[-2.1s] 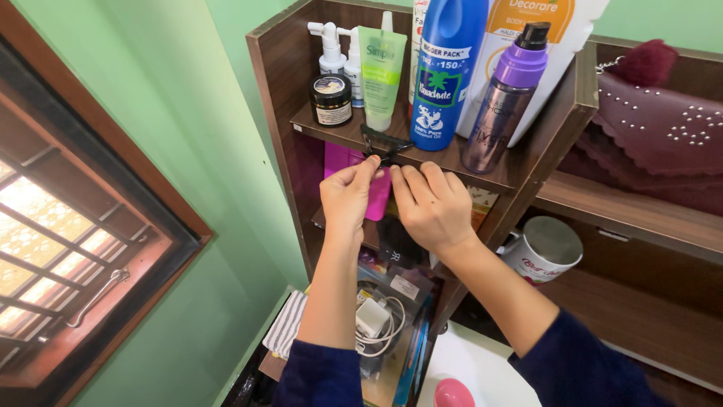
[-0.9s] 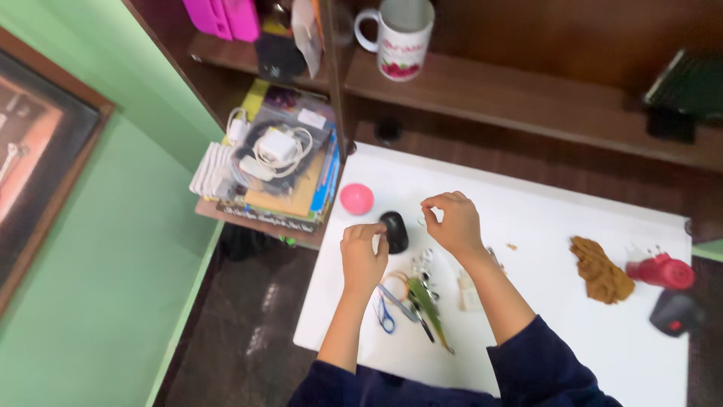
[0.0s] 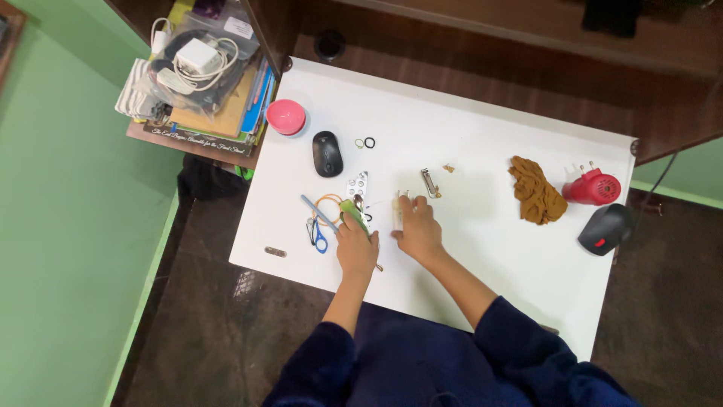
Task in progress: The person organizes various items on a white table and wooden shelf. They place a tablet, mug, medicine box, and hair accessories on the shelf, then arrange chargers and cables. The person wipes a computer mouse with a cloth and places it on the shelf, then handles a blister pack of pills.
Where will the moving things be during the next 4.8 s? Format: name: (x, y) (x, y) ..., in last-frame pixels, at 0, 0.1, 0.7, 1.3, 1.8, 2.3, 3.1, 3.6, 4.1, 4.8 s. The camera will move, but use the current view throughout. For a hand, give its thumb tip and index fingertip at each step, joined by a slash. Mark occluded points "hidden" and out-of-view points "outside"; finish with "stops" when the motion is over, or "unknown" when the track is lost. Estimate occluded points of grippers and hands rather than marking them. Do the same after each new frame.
green aloe vera leaf: (355, 217) (352, 216) (360, 211) (395, 219) (399, 234) (406, 206) stops
cream plug adapter without cable: (399, 213) (398, 212) (414, 207) (429, 192) (422, 192) (348, 190) (169, 43) (174, 39) (192, 51) (273, 46)
left hand: (377, 234)/(344, 213) (371, 234)/(342, 213) (367, 226)/(353, 211) (399, 232)/(389, 216) (394, 208)/(400, 202) (334, 187)/(345, 192) (186, 64)/(204, 72) (188, 59)/(203, 72) (203, 69)/(216, 82) (276, 65)/(291, 74)
right hand: (394, 236)/(403, 199) (404, 234)/(403, 200) (410, 218)/(420, 192) (419, 203)/(431, 174) (415, 207)/(417, 168) (354, 209)/(351, 167) (197, 77)/(193, 47) (196, 74)/(195, 44) (212, 84)/(213, 59) (279, 76)/(295, 50)

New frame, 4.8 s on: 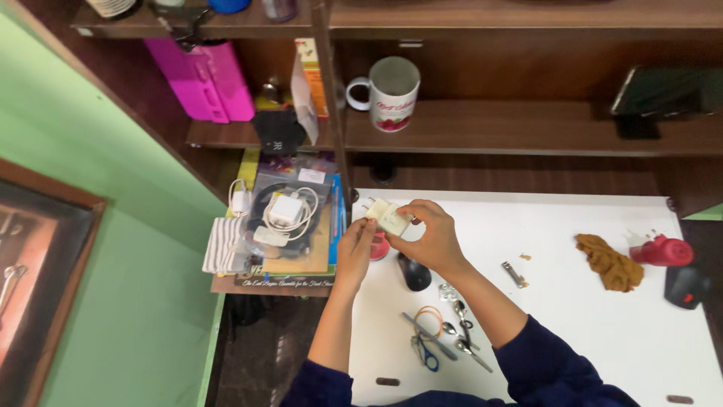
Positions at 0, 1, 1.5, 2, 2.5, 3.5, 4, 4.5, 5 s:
cream plug adapter without cable: (387, 217) (379, 140) (379, 116) (375, 104) (390, 161) (393, 164) (463, 135) (468, 131) (470, 132)
white mug with red print: (392, 95) (417, 88) (431, 88) (436, 87) (410, 93) (380, 88) (385, 84) (382, 87) (392, 91)
left hand: (371, 220)/(378, 221) (377, 136)/(376, 136) (372, 111)/(359, 105) (387, 123)/(363, 96) (404, 175)/(376, 155) (405, 181)/(380, 158) (451, 143)/(438, 114) (381, 106)/(391, 95) (387, 102)/(402, 90)
right hand: (389, 236)/(399, 212) (403, 116)/(431, 89) (416, 117)/(445, 85) (422, 115)/(450, 84) (406, 123)/(421, 89) (384, 124)/(403, 79) (467, 140)/(473, 118) (474, 137)/(482, 117) (478, 137)/(486, 116)

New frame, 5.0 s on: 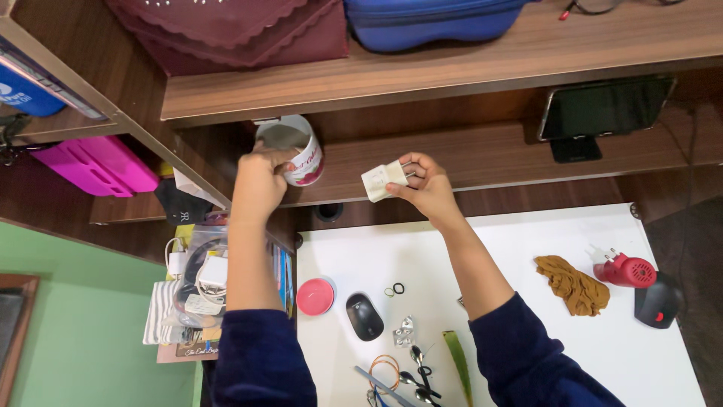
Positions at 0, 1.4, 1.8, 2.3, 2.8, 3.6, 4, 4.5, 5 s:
cream plug adapter without cable: (384, 181) (401, 253) (408, 218) (373, 153) (361, 146) (359, 143) (358, 134) stops
white mug with red print: (290, 151) (301, 139) stops
large white charger with coiled cable: (214, 275) (214, 275) (214, 275) (214, 275) (214, 275) (214, 275) (214, 275) (214, 275) (226, 264)
left hand: (286, 164)/(299, 151) (396, 271)/(378, 234) (401, 238)/(382, 203) (364, 171)/(355, 152) (349, 165)/(345, 158) (354, 169)/(348, 156) (362, 216)/(357, 205) (277, 310)/(264, 300) (240, 329)/(227, 320)
right hand: (392, 187)/(399, 162) (404, 278)/(405, 236) (410, 238)/(412, 201) (374, 171)/(380, 140) (362, 163)/(368, 134) (366, 155)/(373, 139) (371, 181)/(382, 168) (289, 305)/(290, 293) (235, 283)/(233, 246)

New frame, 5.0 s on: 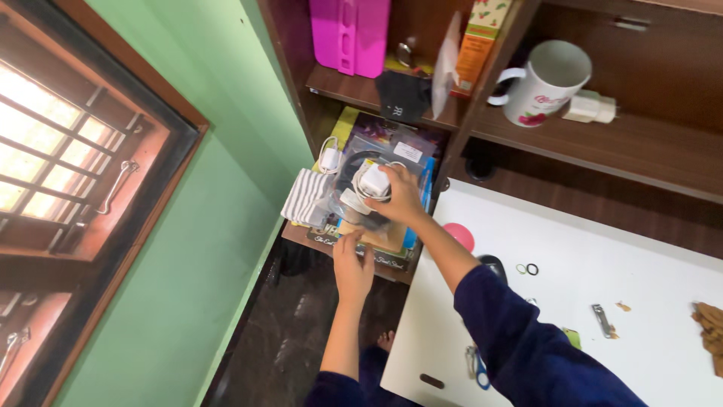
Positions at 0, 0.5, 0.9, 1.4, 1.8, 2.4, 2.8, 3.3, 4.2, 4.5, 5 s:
large white charger with coiled cable: (375, 181) (375, 179) (379, 185) (380, 183) (373, 185) (370, 188) (415, 199) (618, 188) (690, 149) (700, 139) (683, 142)
left hand: (369, 246)/(361, 232) (358, 197)/(352, 181) (385, 189)/(361, 177) (385, 187)/(361, 179) (376, 189)/(352, 183) (369, 195)/(348, 181) (411, 201)/(400, 183) (608, 183)/(595, 161) (668, 133)/(664, 106) (659, 138)/(651, 132) (644, 126)/(635, 126)
right hand: (368, 203)/(381, 167) (369, 206)/(375, 162) (378, 209)/(390, 157) (384, 190)/(389, 192) (378, 194)/(378, 190) (374, 194)/(380, 181) (426, 204)/(431, 182) (631, 199)/(631, 184) (710, 171)/outside (693, 178)/outside (682, 176)/(715, 131)

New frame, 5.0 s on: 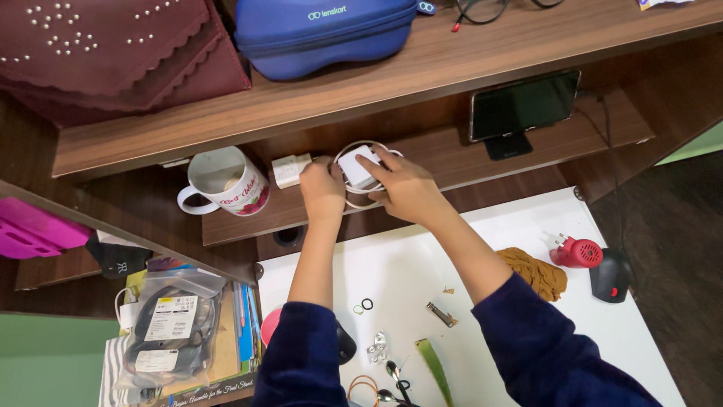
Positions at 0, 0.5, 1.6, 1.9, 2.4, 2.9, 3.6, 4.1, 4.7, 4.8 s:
large white charger with coiled cable: (359, 167) (361, 164) (351, 163) (350, 163) (350, 165) (354, 162) (346, 154) stops
left hand: (336, 163)/(334, 163) (331, 167)/(331, 166) (349, 198)/(329, 171) (339, 194)/(331, 171) (334, 189)/(325, 170) (342, 199)/(332, 177) (339, 210)/(324, 185) (292, 322)/(267, 294) outside/(161, 399) (187, 405)/(153, 400)
right hand: (372, 198)/(361, 157) (370, 177)/(364, 145) (354, 200)/(371, 142) (363, 194)/(378, 138) (367, 195)/(390, 132) (372, 196)/(377, 144) (372, 198)/(393, 135) (299, 324)/(290, 303) (209, 394)/(199, 378) (198, 386)/(191, 372)

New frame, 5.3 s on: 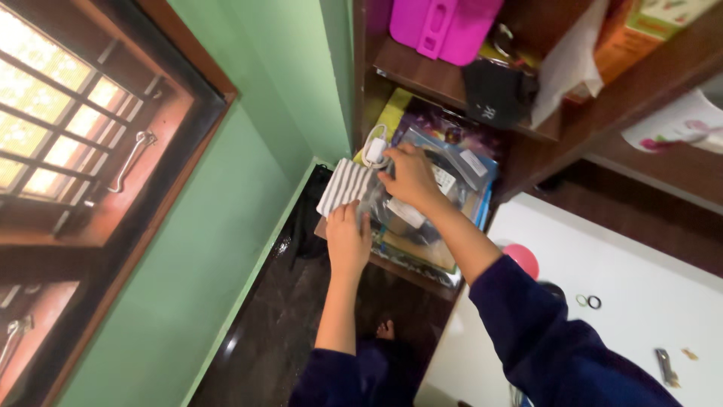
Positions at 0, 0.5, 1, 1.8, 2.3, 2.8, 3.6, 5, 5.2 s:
small white charger with coiled cable: (376, 149) (362, 152) (392, 151) (662, 278) outside outside outside outside outside
left hand: (366, 215)/(355, 201) (353, 206)/(346, 192) (369, 205)/(360, 189) (627, 277)/(615, 256) outside outside outside outside outside
right hand: (381, 176)/(386, 154) (363, 174)/(359, 144) (384, 175)/(392, 138) (670, 301)/outside outside outside outside outside outside

